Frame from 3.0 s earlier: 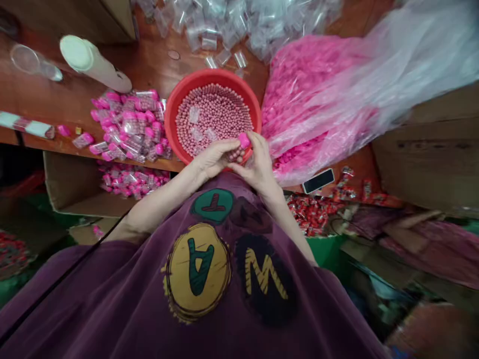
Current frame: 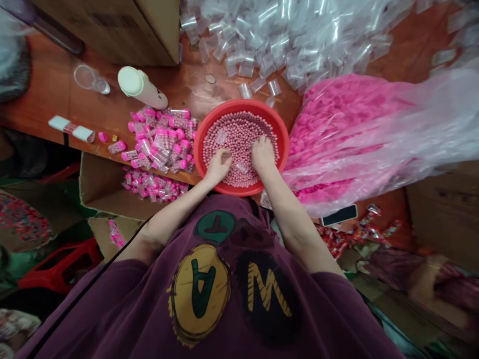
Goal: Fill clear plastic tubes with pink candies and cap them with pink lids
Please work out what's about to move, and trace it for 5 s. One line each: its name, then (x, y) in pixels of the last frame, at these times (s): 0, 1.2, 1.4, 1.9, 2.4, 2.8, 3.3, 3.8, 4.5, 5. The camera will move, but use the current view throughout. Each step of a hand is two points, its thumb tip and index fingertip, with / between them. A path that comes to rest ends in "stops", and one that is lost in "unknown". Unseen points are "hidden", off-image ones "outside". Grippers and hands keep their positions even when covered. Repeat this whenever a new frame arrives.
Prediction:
clear plastic tube: (241, 168) (249, 170) (251, 172) (243, 173) (269, 186) (294, 198) (280, 195) (270, 192) (264, 191) (258, 187)
pink plastic lid: hidden hidden hidden hidden hidden (310, 189) (281, 175) (271, 173) (266, 171) (261, 172)
right hand: (254, 147)/(248, 145) (249, 173)/(246, 162) (247, 174)/(247, 168) (273, 181)/(270, 176) (302, 178)/(297, 181) (306, 198)/(308, 189) (286, 187)/(285, 173) (279, 182)/(275, 175) (274, 183)/(267, 176) (268, 181)/(263, 179)

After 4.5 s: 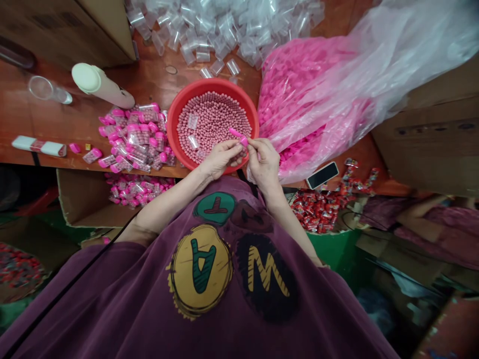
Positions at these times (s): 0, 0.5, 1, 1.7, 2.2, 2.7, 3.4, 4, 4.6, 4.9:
clear plastic tube: (239, 151) (233, 149) (232, 146) (230, 142) (223, 155) hidden hidden hidden hidden hidden
pink plastic lid: (239, 137) (236, 139) (233, 135) (230, 129) (219, 146) hidden hidden hidden hidden hidden
clear plastic tube: (194, 142) (194, 142) (194, 142) (194, 142) (194, 142) (194, 142) (216, 149) (209, 146) (224, 148) (226, 145)
right hand: (248, 145)/(242, 142) (243, 146)/(239, 146) (236, 127)/(234, 128) (224, 151)/(228, 123) (217, 163)/(217, 143) (225, 161)/(223, 159) (217, 150)/(218, 145) (209, 150)/(210, 141) (216, 155)/(219, 144) (219, 150)/(227, 140)

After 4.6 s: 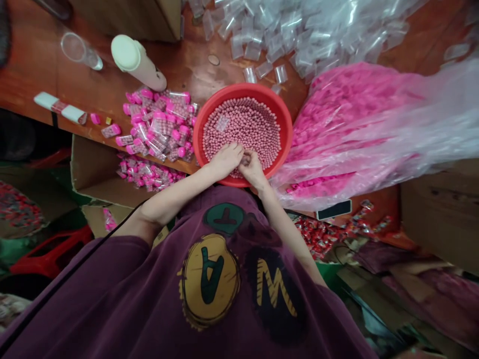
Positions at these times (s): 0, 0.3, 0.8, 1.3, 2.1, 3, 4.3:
clear plastic tube: (245, 159) (251, 156) (259, 129) (268, 151) (281, 181) (278, 177) (287, 190)
pink plastic lid: hidden hidden hidden hidden (306, 157) (276, 148) (282, 160)
left hand: (237, 157)/(242, 152) (239, 155)/(238, 156) (251, 133)/(253, 135) (256, 156)/(259, 149) (274, 152)/(281, 165) (278, 160)/(274, 161) (291, 170)/(278, 171)
right hand: (235, 163)/(241, 152) (240, 159)/(250, 150) (282, 188)/(279, 186) (281, 182)/(283, 177) (300, 174)/(301, 164) (282, 161)/(275, 155) (280, 176)/(273, 160)

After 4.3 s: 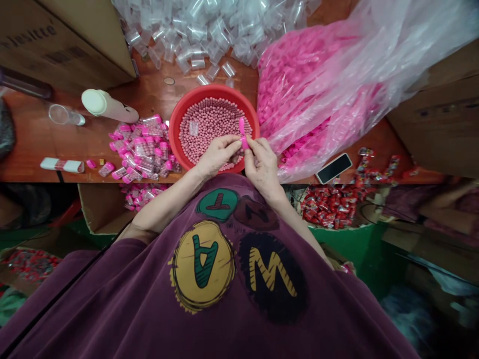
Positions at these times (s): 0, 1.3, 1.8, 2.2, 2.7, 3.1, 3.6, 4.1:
pink plastic lid: (243, 135) (236, 146) hidden hidden hidden hidden hidden hidden
clear plastic tube: (194, 128) (194, 128) (194, 128) (200, 132) (210, 138) (218, 127) (222, 132) hidden
left hand: (252, 139)/(246, 146) (243, 149)/(237, 148) unknown
right hand: (246, 148)/(237, 138) (227, 163)/(230, 140) (198, 142)/(198, 136) (198, 135)/(201, 132) (223, 147)/(222, 147) (230, 154)/(228, 153) (233, 139)/(228, 131) (236, 152)/(231, 150)

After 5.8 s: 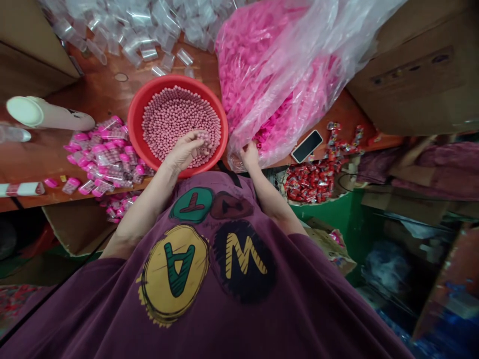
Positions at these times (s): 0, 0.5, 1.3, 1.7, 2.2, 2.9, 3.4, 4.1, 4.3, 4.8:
clear plastic tube: (202, 137) (212, 138) (211, 137) (210, 139) (210, 143) (210, 146) (211, 146) (211, 145) (210, 145) (208, 142)
pink plastic lid: hidden (261, 142) (214, 124) (214, 126) (213, 130) (213, 135) (212, 132) (208, 134) stops
left hand: (207, 141)/(206, 134) (215, 139)/(215, 133) (220, 132)/(220, 134) (219, 133)/(219, 138) (220, 138)/(220, 143) (217, 140)/(217, 145) (228, 155)/(218, 144) (219, 149)/(212, 150) (222, 150)/(213, 148) (221, 150)/(213, 141)
right hand: (241, 147)/(243, 142) (255, 145)/(254, 141) (221, 130)/(216, 127) (222, 133)/(216, 129) (221, 138)/(217, 133) (221, 143)/(216, 139) (219, 142)/(215, 139) (215, 142)/(212, 139) (215, 142)/(210, 138) (218, 147)/(208, 136)

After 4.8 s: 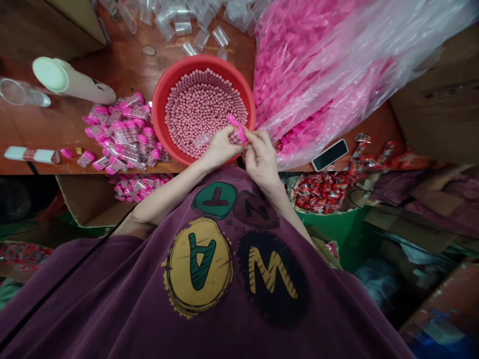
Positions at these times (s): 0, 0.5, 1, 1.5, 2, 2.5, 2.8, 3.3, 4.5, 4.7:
clear plastic tube: (236, 138) (235, 140) (232, 143) (199, 149) (157, 124) hidden hidden hidden hidden hidden
pink plastic lid: (237, 128) (237, 132) (232, 135) (197, 141) hidden hidden hidden hidden hidden hidden
clear plastic tube: (202, 140) (202, 140) (202, 140) (202, 140) (202, 140) (210, 133) (213, 126) (214, 118) hidden hidden
left hand: (247, 148)/(241, 137) (245, 153)/(235, 148) (240, 152)/(238, 149) (202, 147)/(202, 142) (179, 130)/(178, 125) (203, 139)/(205, 136) (208, 130)/(212, 124) (214, 123)/(216, 123) (206, 118)/(202, 120) (214, 121)/(212, 121)
right hand: (247, 145)/(237, 132) (237, 141)/(231, 120) (225, 157)/(222, 127) (199, 162)/(193, 136) (216, 142)/(215, 132) (219, 145)/(217, 138) (217, 145)/(216, 141) (241, 150)/(234, 147) (268, 141)/(269, 141) (265, 148)/(264, 151)

